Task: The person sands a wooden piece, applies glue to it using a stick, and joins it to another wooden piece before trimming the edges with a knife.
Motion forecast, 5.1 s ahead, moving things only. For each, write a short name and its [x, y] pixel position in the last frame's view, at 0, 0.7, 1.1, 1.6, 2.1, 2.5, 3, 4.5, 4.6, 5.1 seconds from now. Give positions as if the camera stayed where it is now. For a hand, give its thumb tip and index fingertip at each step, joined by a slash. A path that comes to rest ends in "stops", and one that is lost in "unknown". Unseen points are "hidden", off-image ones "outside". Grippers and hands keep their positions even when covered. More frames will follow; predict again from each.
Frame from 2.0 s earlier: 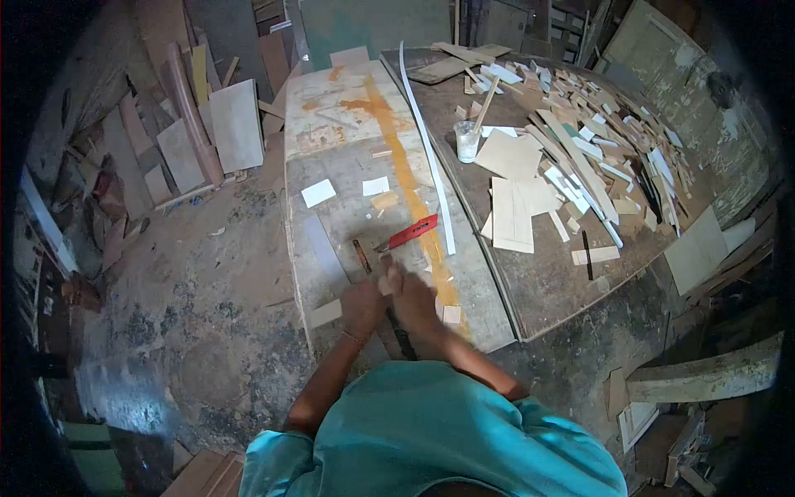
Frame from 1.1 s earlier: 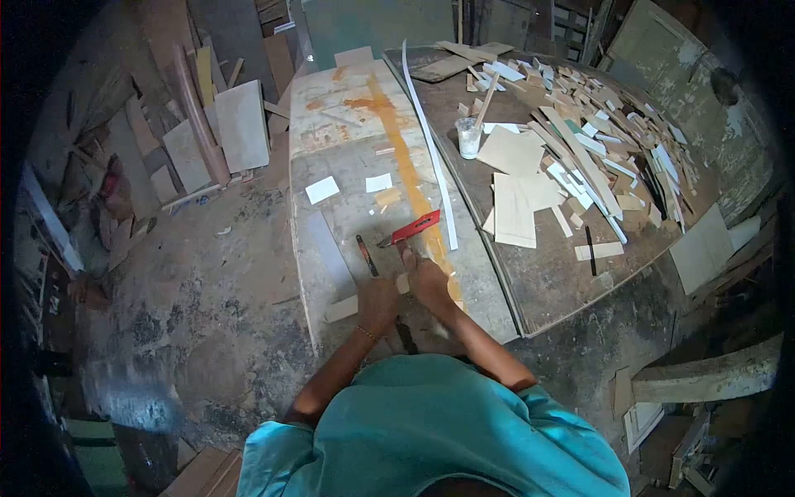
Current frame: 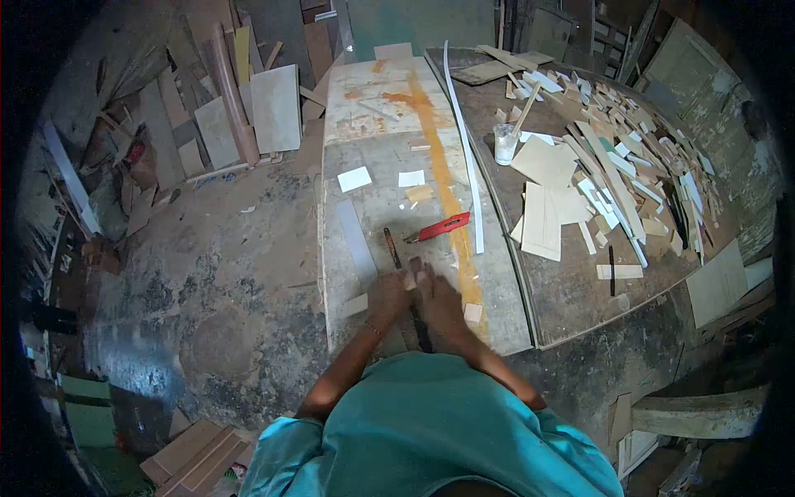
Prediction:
reddish-brown sanding block: [417, 272] [426, 262] [422, 269] [419, 261] [413, 272] [416, 262] [419, 259] [420, 265] [429, 256] [412, 272]

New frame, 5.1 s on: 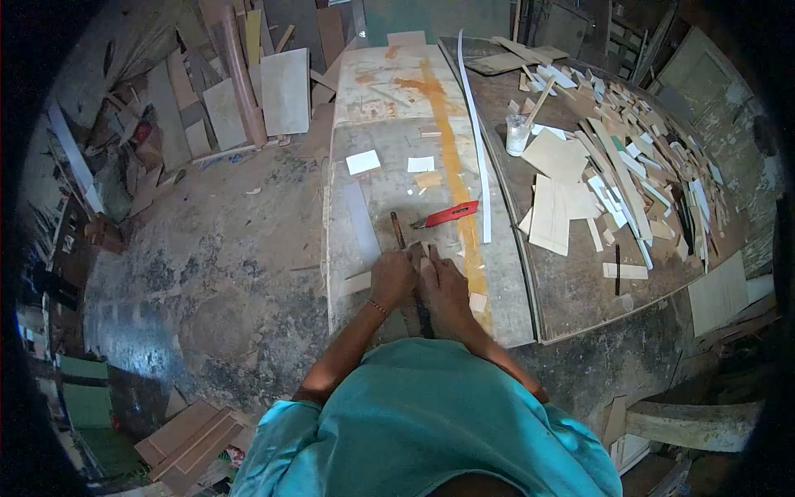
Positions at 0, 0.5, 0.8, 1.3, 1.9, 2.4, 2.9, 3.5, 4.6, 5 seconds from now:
light wooden strip: [376, 276] [390, 282] [386, 280] [388, 283] [389, 283] [408, 272] [413, 258] [432, 241] [413, 261] [386, 261]
reddish-brown sanding block: [419, 257] [436, 242] [429, 247] [433, 244] [434, 244] [445, 237] [446, 260] [457, 245] [453, 257] [436, 244]
left hand: [414, 265]/[406, 268] [419, 275]/[415, 274] [421, 275]/[414, 271] [422, 276]/[418, 270] [417, 275]/[416, 271] [440, 269]/[436, 262] [408, 208]/[428, 231] [430, 251]/[432, 251] [421, 227]/[423, 227] [426, 254]/[421, 241]
right hand: [429, 258]/[435, 249] [436, 246]/[441, 244] [432, 250]/[438, 247] [434, 249]/[439, 243] [436, 246]/[439, 244] [447, 235]/[444, 240] [427, 280]/[432, 256] [435, 261]/[443, 237] [444, 260]/[444, 243] [438, 250]/[442, 229]

